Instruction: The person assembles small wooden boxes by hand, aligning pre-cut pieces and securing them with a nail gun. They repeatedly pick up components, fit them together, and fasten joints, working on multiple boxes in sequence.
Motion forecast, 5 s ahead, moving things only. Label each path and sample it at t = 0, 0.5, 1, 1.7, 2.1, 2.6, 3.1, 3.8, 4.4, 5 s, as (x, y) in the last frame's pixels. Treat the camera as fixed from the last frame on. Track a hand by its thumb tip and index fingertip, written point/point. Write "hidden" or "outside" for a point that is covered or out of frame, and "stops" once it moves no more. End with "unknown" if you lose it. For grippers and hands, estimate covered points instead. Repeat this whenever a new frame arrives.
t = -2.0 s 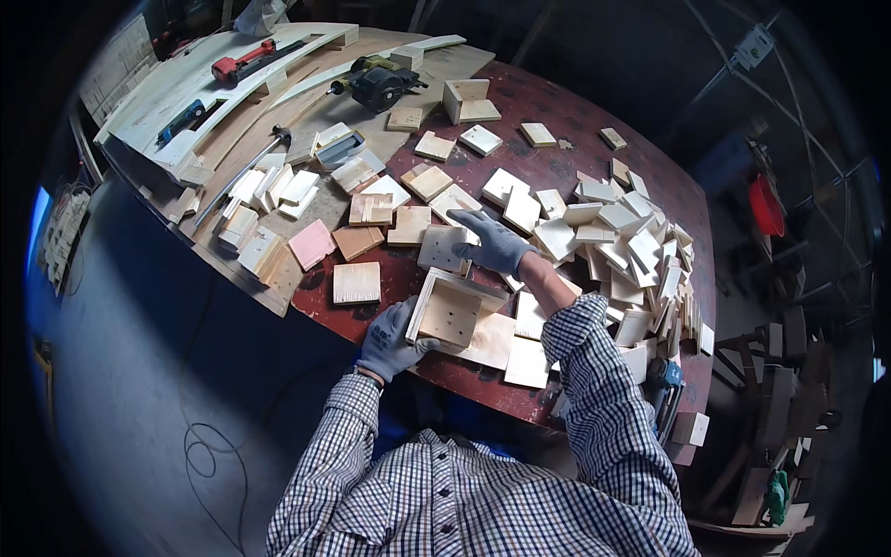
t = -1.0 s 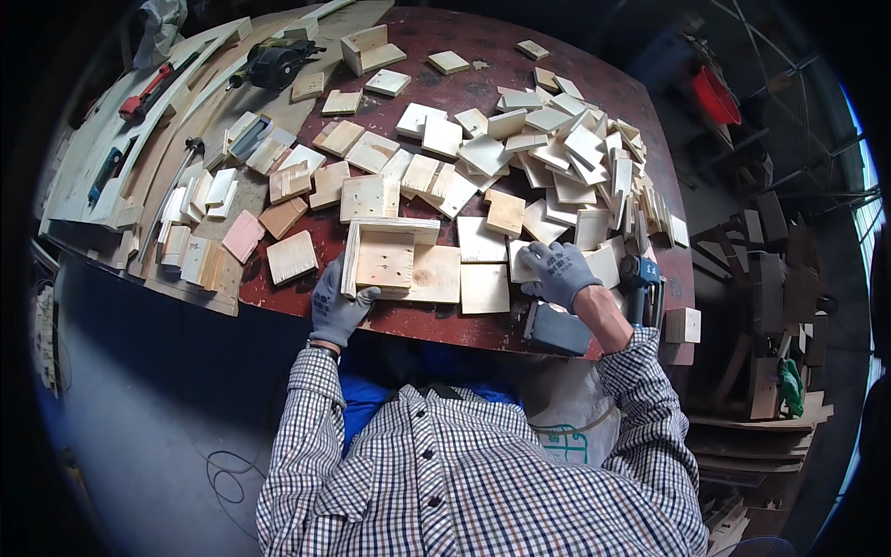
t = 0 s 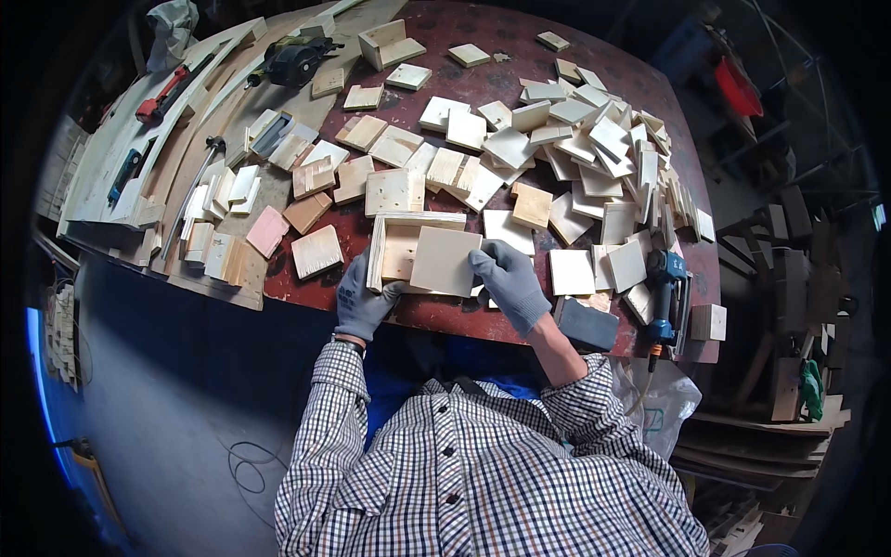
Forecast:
thin pale plywood square: (445, 262) (411, 251) stops
white plywood square: (569, 219) (569, 219) (569, 219) (569, 219) (569, 219) (569, 219) (577, 208) (496, 239) (412, 246) (410, 247)
right hand: (474, 249)/(474, 263) (454, 250)/(453, 250) (433, 290)/(446, 242) (421, 287)/(444, 239) (425, 305)/(445, 248) (517, 246)/(532, 231) (586, 216)/(589, 214) (527, 247)/(515, 244) (423, 263)/(452, 234) (422, 281)/(427, 235)

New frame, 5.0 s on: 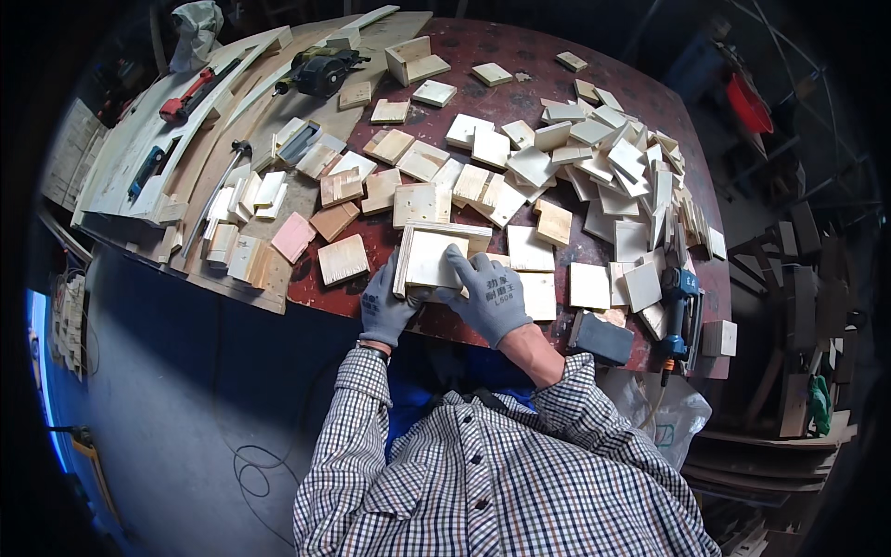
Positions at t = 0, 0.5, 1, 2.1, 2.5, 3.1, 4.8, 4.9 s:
white plywood square: (436, 259) (434, 259) (433, 262) (560, 240) stops
thick pine square with a knot: (491, 74) (491, 74) (491, 74) (491, 74) (491, 74) (486, 74) (429, 258) (430, 256)
left hand: (432, 292)/(395, 249) (429, 289)/(393, 248) (431, 293)/(394, 253) (442, 310)/(404, 267) (441, 321)/(408, 287) (429, 335)/(401, 305) (431, 292)/(399, 252) (430, 292)/(399, 252)
right hand: (445, 293)/(452, 248) (428, 295)/(437, 249) (438, 297)/(437, 253) (576, 265)/(572, 243) (536, 119)/(538, 105) (484, 90)/(500, 77) (453, 286)/(432, 257) (452, 287)/(431, 258)

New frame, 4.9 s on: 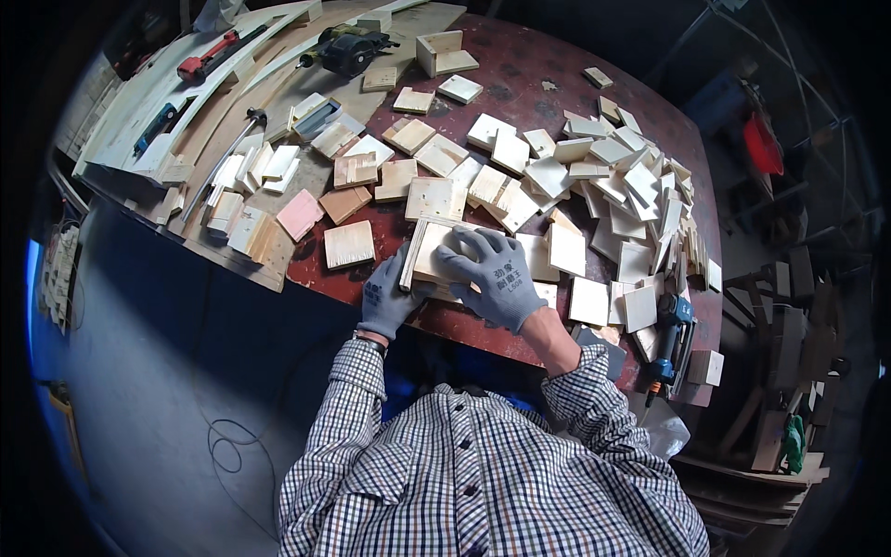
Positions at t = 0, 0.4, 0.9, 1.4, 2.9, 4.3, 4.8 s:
left hand: (433, 287)/(407, 244) (431, 283)/(405, 243) (430, 287)/(400, 244) (440, 216)/(449, 164) (447, 223)/(461, 205) (419, 304)/(374, 258) (438, 284)/(406, 243)
right hand: (457, 286)/(441, 255) (454, 292)/(499, 234) (442, 275)/(474, 238) (427, 288)/(475, 245) (450, 292)/(466, 255) (479, 271)/(486, 239) (457, 275)/(457, 241)

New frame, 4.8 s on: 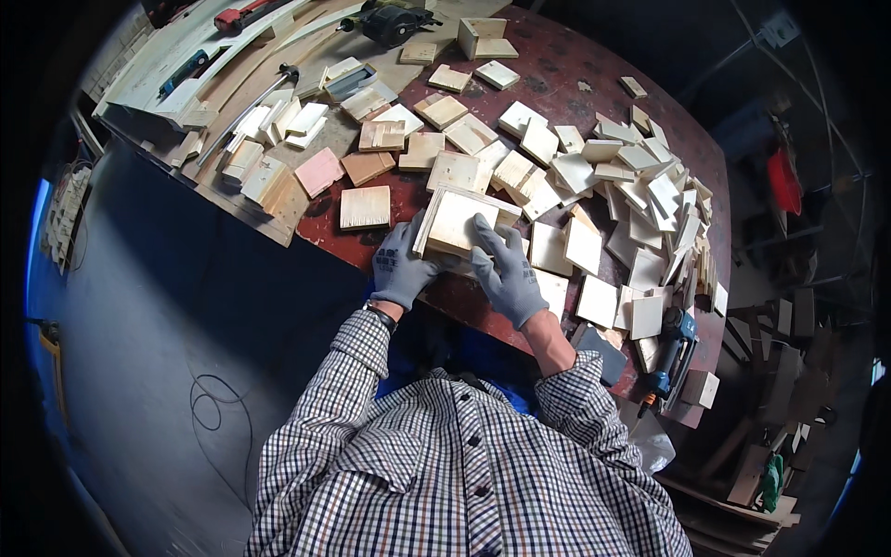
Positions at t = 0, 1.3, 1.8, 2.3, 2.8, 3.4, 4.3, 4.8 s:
thick pine square with a knot: (461, 223) (472, 227) (457, 221) (455, 221) (458, 227) (488, 212) (548, 273) (548, 273)
left hand: (452, 261)/(425, 215) (453, 253)/(424, 219) (442, 253)/(424, 218) (445, 251)/(420, 218) (450, 260)/(423, 222) (455, 257)/(424, 219) (460, 270)/(422, 229) (450, 286)/(414, 246)
right hand: (475, 253)/(479, 220) (502, 240)/(492, 251) (456, 251)/(484, 215) (449, 260)/(508, 211) (454, 262)/(488, 214) (495, 244)/(506, 216) (549, 228)/(554, 207) (427, 89)/(432, 79)

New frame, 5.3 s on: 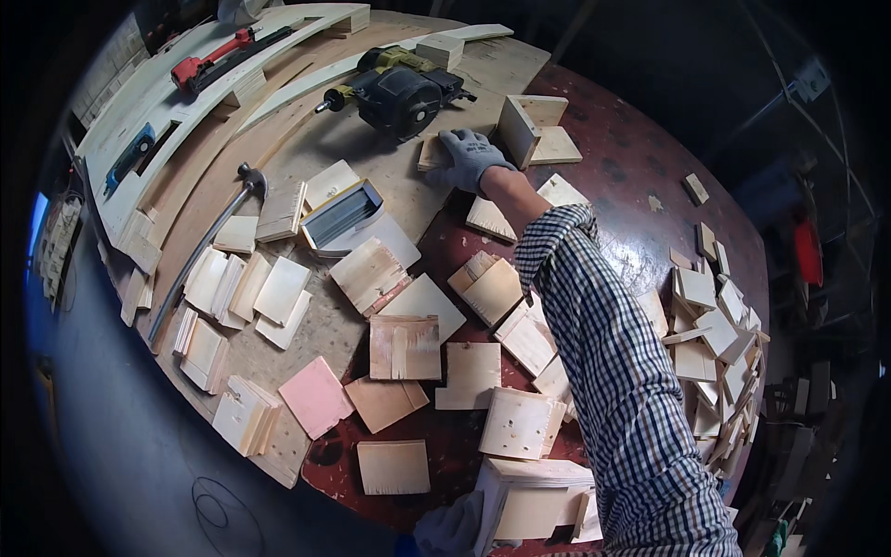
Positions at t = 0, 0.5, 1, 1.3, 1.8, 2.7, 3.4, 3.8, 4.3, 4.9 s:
tan wood square with nail holes: (439, 153) (603, 286) (557, 510) (520, 495) (527, 501) (521, 495) (533, 516) (529, 522) (533, 515) (526, 508)
left hand: (495, 536)/(471, 497) (515, 517)/(469, 471) (503, 500)/(458, 453) (490, 488)/(461, 455) (496, 497)/(460, 454) (497, 494)/(458, 462) (490, 491)/(453, 455) (494, 496)/(455, 454) (495, 491)/(453, 452) (499, 493)/(459, 457)
right hand: (429, 174)/(444, 137) (647, 298)/(614, 260) (586, 488)/(569, 472) (542, 474)/(553, 463) (507, 501)/(542, 466) (526, 502)/(528, 467) (529, 513)/(542, 491) (545, 505)/(550, 496) (543, 505)/(556, 498) (514, 505)/(535, 500)

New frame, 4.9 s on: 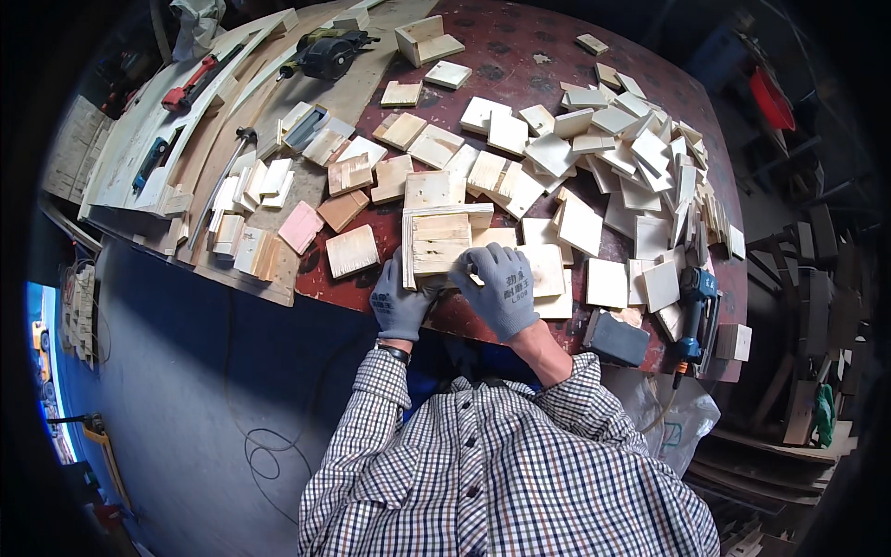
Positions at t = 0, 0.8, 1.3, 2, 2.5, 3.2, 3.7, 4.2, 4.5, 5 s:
left hand: (447, 274)/(406, 244) (445, 277)/(405, 247) (441, 276)/(404, 246) (442, 275)/(408, 248) (443, 276)/(405, 248) (407, 275)/(391, 249) (374, 294)/(354, 269) (363, 296)/(348, 280) (357, 303)/(348, 289) (377, 304)/(369, 289)
right hand: (456, 275)/(469, 262) (462, 284)/(458, 236) (478, 276)/(456, 231) (479, 271)/(458, 230) (477, 273)/(459, 229) (541, 283)/(545, 263) (526, 292)/(540, 264) (522, 290)/(533, 270) (523, 293)/(535, 269) (537, 294)/(548, 266)

